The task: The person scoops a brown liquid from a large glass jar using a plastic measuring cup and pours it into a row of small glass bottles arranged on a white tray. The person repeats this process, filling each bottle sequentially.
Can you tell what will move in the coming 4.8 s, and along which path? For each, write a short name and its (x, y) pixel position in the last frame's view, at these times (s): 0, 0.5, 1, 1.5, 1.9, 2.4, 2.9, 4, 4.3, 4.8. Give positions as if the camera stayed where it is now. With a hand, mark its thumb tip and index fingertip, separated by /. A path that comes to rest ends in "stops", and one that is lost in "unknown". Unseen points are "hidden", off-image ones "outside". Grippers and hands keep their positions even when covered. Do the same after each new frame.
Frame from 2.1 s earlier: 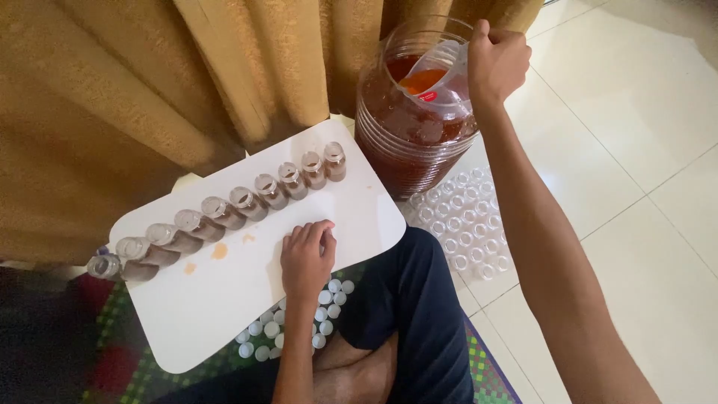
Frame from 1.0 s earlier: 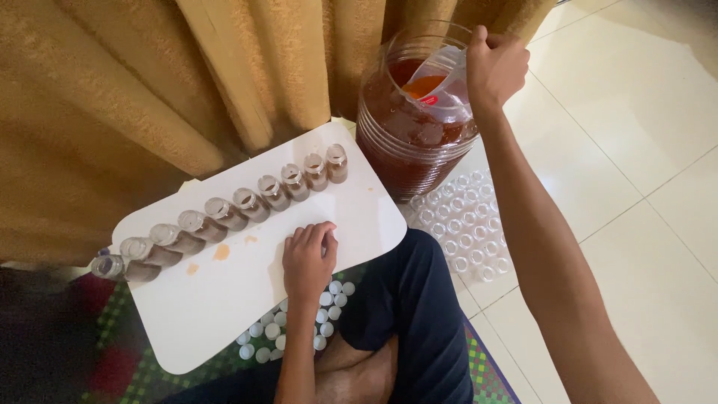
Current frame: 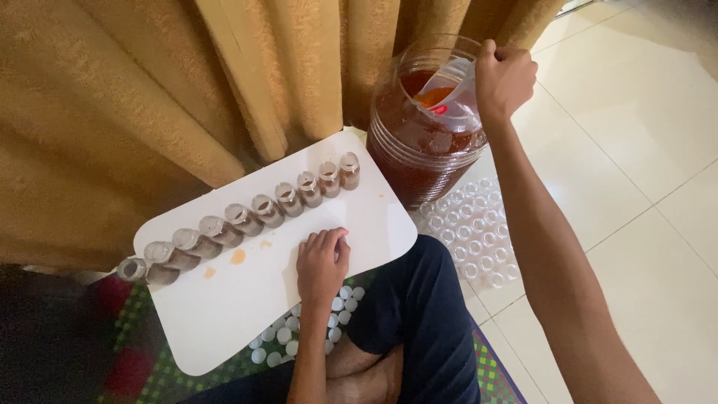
translucent plastic measuring cup: (453, 94) (452, 95) (452, 95) (451, 96) (450, 97) (449, 98) (446, 100) (441, 106) stops
right hand: (494, 50)/(493, 75) (493, 49)/(491, 74) (493, 50)/(491, 76) (488, 54)/(485, 77) (488, 53)/(485, 78) (483, 49)/(484, 78) (473, 57)/(481, 79) (458, 67)/(477, 81) (453, 68)/(470, 86) (455, 66)/(472, 87)

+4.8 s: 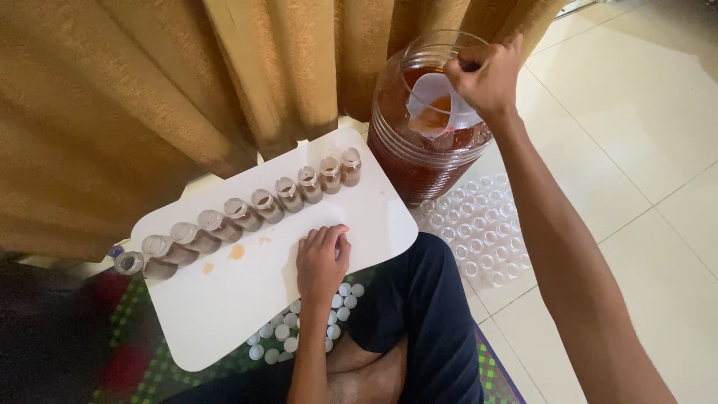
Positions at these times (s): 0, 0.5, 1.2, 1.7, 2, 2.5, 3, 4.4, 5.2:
translucent plastic measuring cup: (442, 103) (442, 105) (442, 107) (441, 106) (442, 106) (440, 105) (443, 96) (466, 56) (396, 137)
right hand: (458, 61)/(475, 82) (455, 60)/(476, 81) (455, 65)/(472, 83) (452, 64)/(471, 83) (456, 66)/(475, 82) (456, 66)/(474, 83) (473, 47)/(481, 75) (522, 13)/(526, 41) (408, 72)/(439, 111)

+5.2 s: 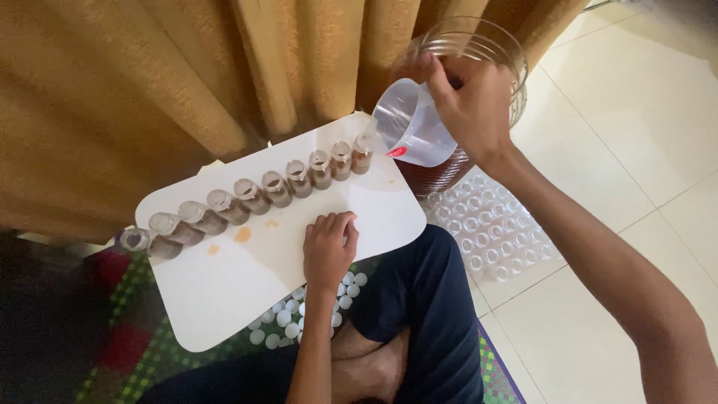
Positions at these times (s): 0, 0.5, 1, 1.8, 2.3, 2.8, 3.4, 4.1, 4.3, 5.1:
translucent plastic measuring cup: (414, 123) (407, 127) (402, 128) (397, 125) (404, 121) (329, 130) (194, 172) (180, 182) (180, 182) (190, 177)
left hand: (350, 224)/(354, 219) (349, 223)/(353, 220) (349, 223)/(353, 219) (349, 225)/(353, 220) (349, 223)/(353, 218) (321, 234)/(331, 230) (222, 272)/(227, 263) stops
right hand: (431, 57)/(461, 99) (399, 64)/(411, 92) (383, 65)/(410, 93) (377, 59)/(414, 98) (414, 44)/(430, 97) (364, 81)/(366, 106) (190, 132)/(209, 136) (152, 161)/(176, 157) (152, 160)/(173, 156) (173, 144)/(188, 144)

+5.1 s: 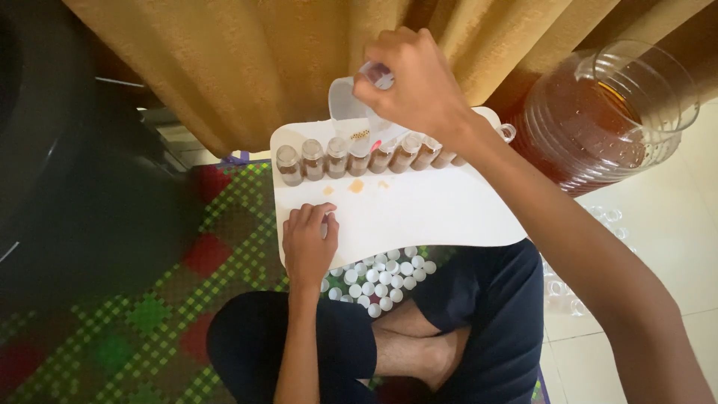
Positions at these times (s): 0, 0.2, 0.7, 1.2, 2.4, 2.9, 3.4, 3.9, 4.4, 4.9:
translucent plastic measuring cup: (367, 116) (357, 108) (324, 120) (314, 123) (689, 58) (609, 103) (609, 122) (604, 129) (605, 111) (610, 111)
left hand: (330, 218)/(334, 210) (330, 217)/(334, 210) (330, 217)/(334, 209) (330, 218)/(334, 210) (362, 213)/(369, 207) (440, 229)/(449, 226) stops
right hand: (367, 81)/(379, 85) (364, 73)/(375, 81) (308, 96)/(331, 94) (288, 102)/(314, 99) outside (619, 100)/(624, 81) (608, 100)/(602, 89) (609, 107)/(588, 104) (615, 111)/(605, 92) (641, 102)/(649, 105)

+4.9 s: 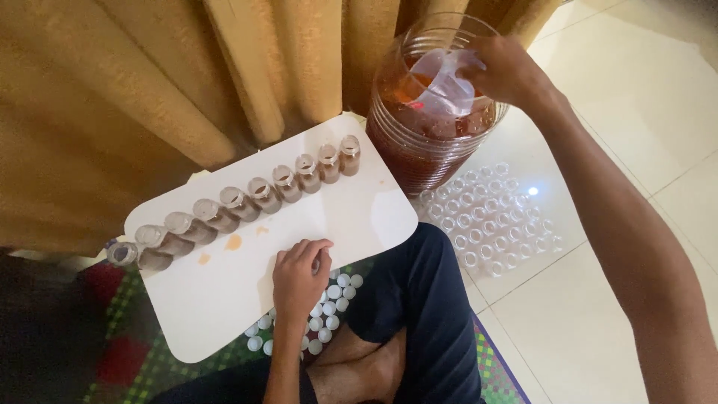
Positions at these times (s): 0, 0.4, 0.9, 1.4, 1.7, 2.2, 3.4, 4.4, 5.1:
translucent plastic measuring cup: (442, 85) (455, 78) (454, 78) (451, 88) (452, 86) (453, 82) (399, 118) (392, 135) (391, 137)
left hand: (324, 253)/(331, 246) (351, 220)/(356, 218) (356, 212)/(359, 209) stops
right hand: (462, 70)/(470, 70) (476, 56)/(484, 57) (478, 59)/(492, 66) (469, 63)/(467, 51) (471, 63)/(461, 44) (468, 56)/(470, 53) (430, 93)/(422, 77) (399, 111)/(398, 92) (396, 113)/(395, 93)

